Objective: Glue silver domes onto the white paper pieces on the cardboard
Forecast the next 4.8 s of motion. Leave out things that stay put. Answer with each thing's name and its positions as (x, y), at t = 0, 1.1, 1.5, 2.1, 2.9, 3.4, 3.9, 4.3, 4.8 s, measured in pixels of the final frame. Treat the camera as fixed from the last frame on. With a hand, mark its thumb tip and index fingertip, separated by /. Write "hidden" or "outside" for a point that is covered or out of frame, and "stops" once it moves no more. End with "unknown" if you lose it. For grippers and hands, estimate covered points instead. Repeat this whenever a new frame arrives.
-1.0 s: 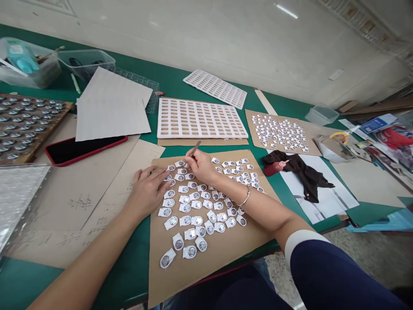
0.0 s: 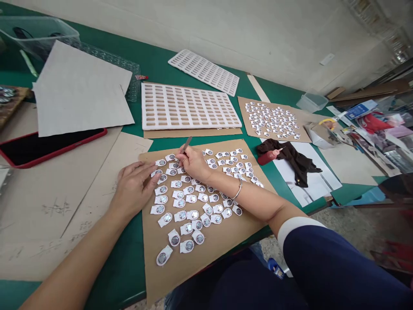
metal tweezers: (185, 147) (180, 161) (172, 164) (270, 152) (278, 160) (268, 162) stops
white paper piece with silver dome: (174, 165) hidden hidden hidden (178, 156) (154, 163) (155, 162) (157, 164) (162, 168)
left hand: (158, 175)/(160, 167) (171, 186)/(174, 178) (168, 185)/(173, 176) (180, 168)/(178, 167) (188, 159)/(177, 155) (157, 158)/(160, 154) (153, 161)/(160, 156) (157, 162)/(163, 159) (162, 163)/(168, 161)
right hand: (177, 154)/(177, 157) (173, 164)/(173, 168) (169, 166)/(170, 170) (257, 157)/(254, 159) (263, 165)/(261, 165) (256, 165)/(255, 166) stops

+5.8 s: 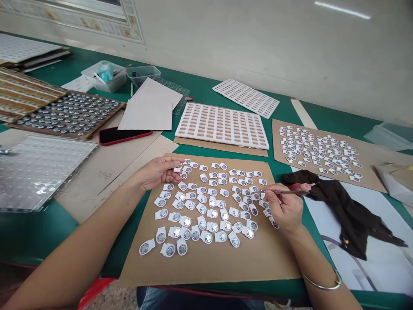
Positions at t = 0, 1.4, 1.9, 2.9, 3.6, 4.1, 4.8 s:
metal tweezers: (284, 192) (240, 159) (216, 154) (214, 153) (231, 150) stops
white paper piece with silver dome: (178, 169) (185, 171) (189, 167) stops
left hand: (181, 163)/(185, 162) (192, 173)/(192, 168) (167, 146)/(170, 145) (168, 148)/(169, 148) (171, 150)/(171, 151) stops
right hand: (268, 192)/(265, 192) (228, 163)/(227, 166) (207, 157)/(209, 159) (207, 157)/(208, 160) (222, 154)/(223, 156) stops

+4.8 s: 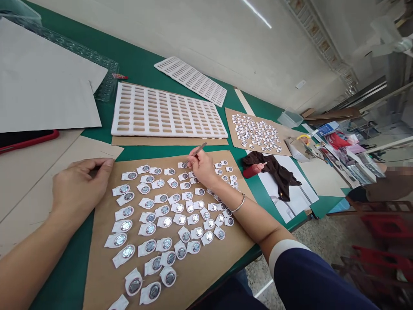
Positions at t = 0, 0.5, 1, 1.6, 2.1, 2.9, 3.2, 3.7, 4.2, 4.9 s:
metal tweezers: (197, 152) (205, 152) (198, 157) (195, 157) (214, 159) (216, 159) (215, 158) (211, 159) (210, 160) (212, 167)
right hand: (190, 155)/(190, 157) (195, 157)/(195, 159) (191, 164)/(191, 167) (189, 163)/(191, 167) (204, 165)/(204, 167) (205, 163)/(205, 165) (205, 161)/(205, 164) (202, 162)/(202, 165) (202, 164)/(201, 167) (204, 171)/(203, 173)

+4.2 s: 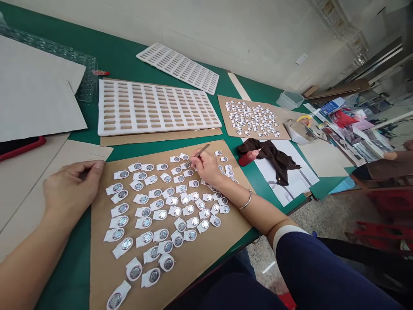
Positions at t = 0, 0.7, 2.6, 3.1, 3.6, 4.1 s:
metal tweezers: (200, 152) (203, 159) (196, 161) (270, 145) (251, 147) (245, 145)
right hand: (192, 157)/(192, 159) (195, 164)/(194, 166) (191, 163)/(193, 168) (258, 147)/(253, 150) (247, 152)/(239, 155) (243, 153)/(236, 155)

